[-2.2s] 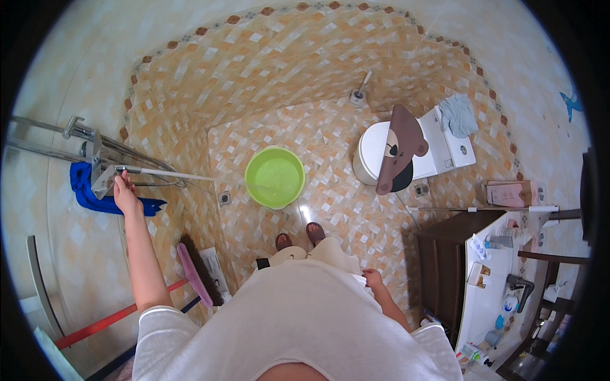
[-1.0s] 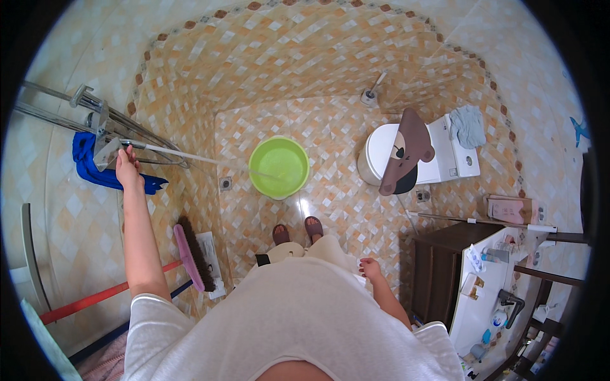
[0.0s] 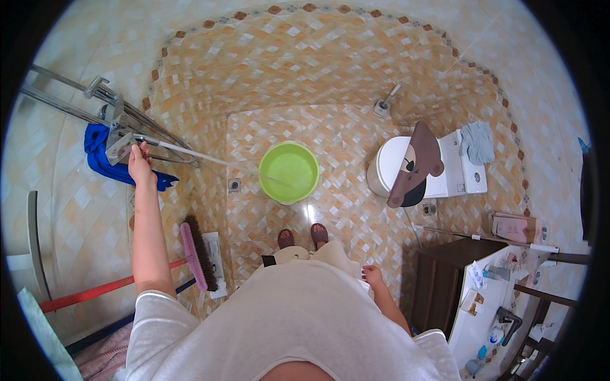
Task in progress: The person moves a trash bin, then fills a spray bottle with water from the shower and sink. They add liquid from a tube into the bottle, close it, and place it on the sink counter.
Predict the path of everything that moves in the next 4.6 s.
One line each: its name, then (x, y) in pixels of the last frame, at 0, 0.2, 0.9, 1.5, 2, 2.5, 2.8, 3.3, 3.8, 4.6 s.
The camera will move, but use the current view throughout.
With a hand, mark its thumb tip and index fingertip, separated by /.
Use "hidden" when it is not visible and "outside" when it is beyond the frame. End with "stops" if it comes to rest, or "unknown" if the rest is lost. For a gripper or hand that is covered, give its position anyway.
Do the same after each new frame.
translucent spray bottle body: hidden hidden hidden outside outside outside outside outside (334, 129) (299, 295)
gray pump sprayer head: hidden hidden hidden hidden hidden hidden hidden hidden (326, 76) (369, 320)
left hand: (133, 145)/(140, 142) (136, 146)/(144, 145) (138, 148)/(145, 145) (139, 149)/(148, 146) (140, 155)/(148, 153) (177, 167)/(165, 178) (206, 152)/(191, 166) (239, 123)/(217, 129) (284, 142)/(277, 130) (338, 284)/(349, 280)
right hand: (363, 269)/(361, 266) (364, 268)/(362, 266) (366, 264)/(363, 263) (362, 253)/(360, 252) (364, 95)/(361, 93) unknown

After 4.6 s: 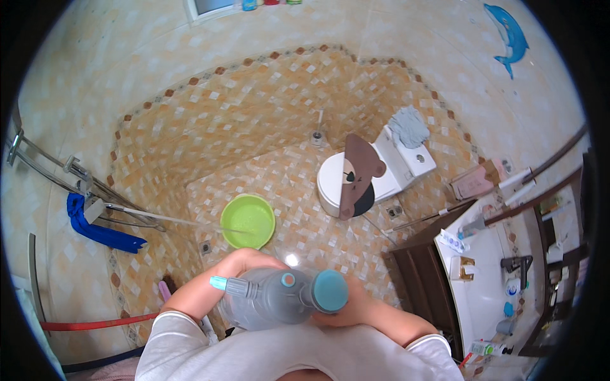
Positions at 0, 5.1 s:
translucent spray bottle body: (250, 303) (320, 321)
gray pump sprayer head: (291, 293) (376, 326)
left hand: (271, 278)/(283, 275) (349, 291)/(352, 294)
right hand: (308, 312)/(306, 294) (369, 355)/(401, 331)

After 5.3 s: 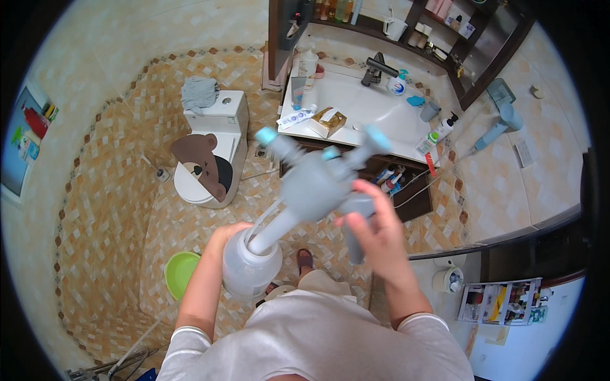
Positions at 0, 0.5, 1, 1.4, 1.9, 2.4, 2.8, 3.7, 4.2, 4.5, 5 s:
translucent spray bottle body: (251, 265) (328, 174) (381, 132) (389, 109) (389, 108) (383, 123) stops
gray pump sprayer head: (317, 186) (433, 133) (393, 121) (381, 129) (372, 123) stops
gold foil packet: (329, 120) (329, 120) (329, 120) (329, 120) (329, 120) (329, 120) (337, 121) (304, 217) (312, 215) (317, 196) (317, 190)
dark brown vanity drawer: (327, 156) (327, 156) hidden hidden hidden hidden hidden (316, 173) (331, 181) (332, 198) (334, 199)
left hand: (256, 229)/(262, 230) (313, 159)/(320, 162) (360, 136)/(363, 135) (375, 121)/(378, 122) (383, 117)/(390, 123) (372, 110)/(376, 110) (340, 139)/(337, 110) (311, 232)/(287, 206) (316, 233)/(300, 204) (315, 212)/(309, 185) (313, 200)/(310, 181)
right hand: (348, 218)/(353, 185) (443, 152)/(439, 145) (394, 124)/(399, 127) (384, 136)/(394, 134) (372, 148)/(380, 135) (375, 158)/(385, 139) (377, 196)/(376, 184) (340, 185)/(339, 185) (341, 198)/(340, 199) (340, 218)/(340, 218) (340, 221)/(338, 220)

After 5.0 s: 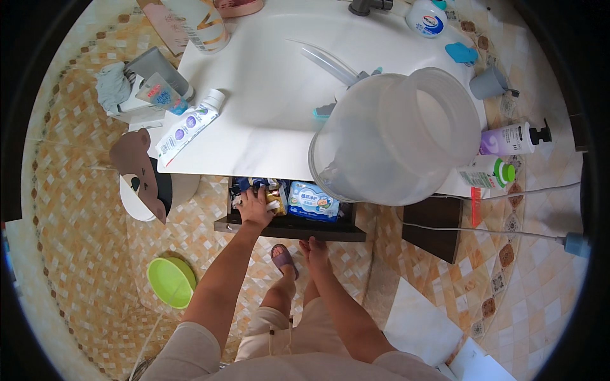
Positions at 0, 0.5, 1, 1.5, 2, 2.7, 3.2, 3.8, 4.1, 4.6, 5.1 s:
dark brown vanity drawer: (290, 230) (291, 228) (261, 182) (288, 199) (386, 260) stops
white bottle with green label: (483, 171) (483, 171) (483, 171) (483, 171) (486, 171) (448, 341) (404, 360) (369, 307) (312, 281) (276, 113) (313, 82)
green bottle cap: (508, 172) (508, 172) (508, 172) (508, 172) (499, 168) (534, 357) outside hidden hidden hidden (572, 281)
left hand: (269, 214)/(263, 185) (272, 206)/(268, 186) (270, 286)/(260, 259) (302, 251)/(279, 207) (361, 274)/(372, 253) (422, 353)/(436, 302) (386, 368)/(397, 310) (347, 371)/(366, 252) (222, 303)/(345, 202) (254, 97)/(232, 46) (351, 58)/outside
right hand: (312, 238)/(311, 234) (312, 233)/(313, 227) (311, 191)/(318, 183) (343, 237)/(341, 224) (487, 171)/(499, 154) (496, 344)/(522, 321) outside/(496, 353) unknown

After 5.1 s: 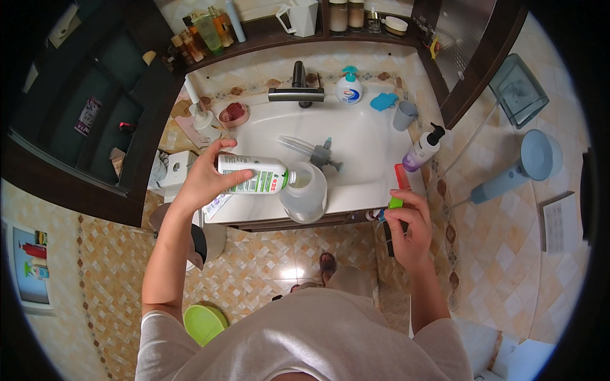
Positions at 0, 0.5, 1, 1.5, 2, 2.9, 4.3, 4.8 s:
white bottle with green label: (254, 175) (278, 157) (290, 154) (292, 154) (292, 152) (285, 153) (276, 157) (295, 157)
green bottle cap: (396, 203) (392, 209) (391, 213) (389, 213) (388, 214) (386, 215) (381, 217) (381, 218)
left hand: (251, 174)/(237, 145) (283, 166)/(275, 112) (297, 164)/(298, 116) (303, 162)/(302, 116) (302, 161)/(301, 115) (293, 160)/(286, 116) (280, 166)/(267, 117) (301, 172)/(309, 114)
right hand: (388, 213)/(388, 211) (385, 220)/(385, 218) (384, 225)/(384, 221) (382, 226)/(382, 223) (382, 227)/(382, 224) (378, 229)/(380, 225) (373, 233)/(375, 228) (374, 233)/(377, 228)

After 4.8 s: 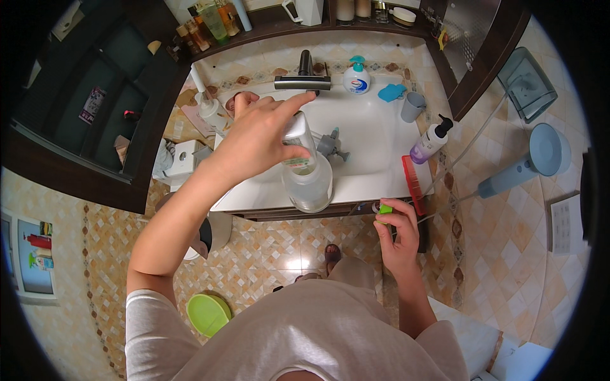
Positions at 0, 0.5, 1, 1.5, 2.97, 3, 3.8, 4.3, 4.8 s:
translucent spray bottle body: (309, 185) (309, 185) (309, 185) (309, 185) (309, 185) (309, 185) (309, 185) (319, 177) (298, 140)
white bottle with green label: (297, 143) (252, 165) (259, 194) (297, 234) hidden hidden (421, 126) stops
green bottle cap: (384, 208) (357, 193) (285, 180) (334, 229) hidden hidden hidden (426, 122) (426, 122)
dark metal sink faucet spout: (303, 83) (303, 83) (303, 83) (303, 83) (303, 83) (303, 83) (303, 83) (303, 83) (321, 91)
left hand: (302, 157)/(311, 99) (231, 157)/(236, 159) (232, 187)/(243, 185) (277, 225)/(276, 218) (253, 239)/(233, 224) (248, 246)/(229, 231) (271, 256)/(251, 238) (330, 193)/(305, 157) (308, 152)/(291, 123)
right hand: (376, 222)/(379, 216) (349, 201)/(356, 183) (294, 187)/(287, 168) (337, 235)/(338, 216) (407, 115)/(409, 114) (409, 115)/(411, 113) (430, 123)/(437, 117) (382, 124)/(389, 116) (349, 103)/(354, 105)

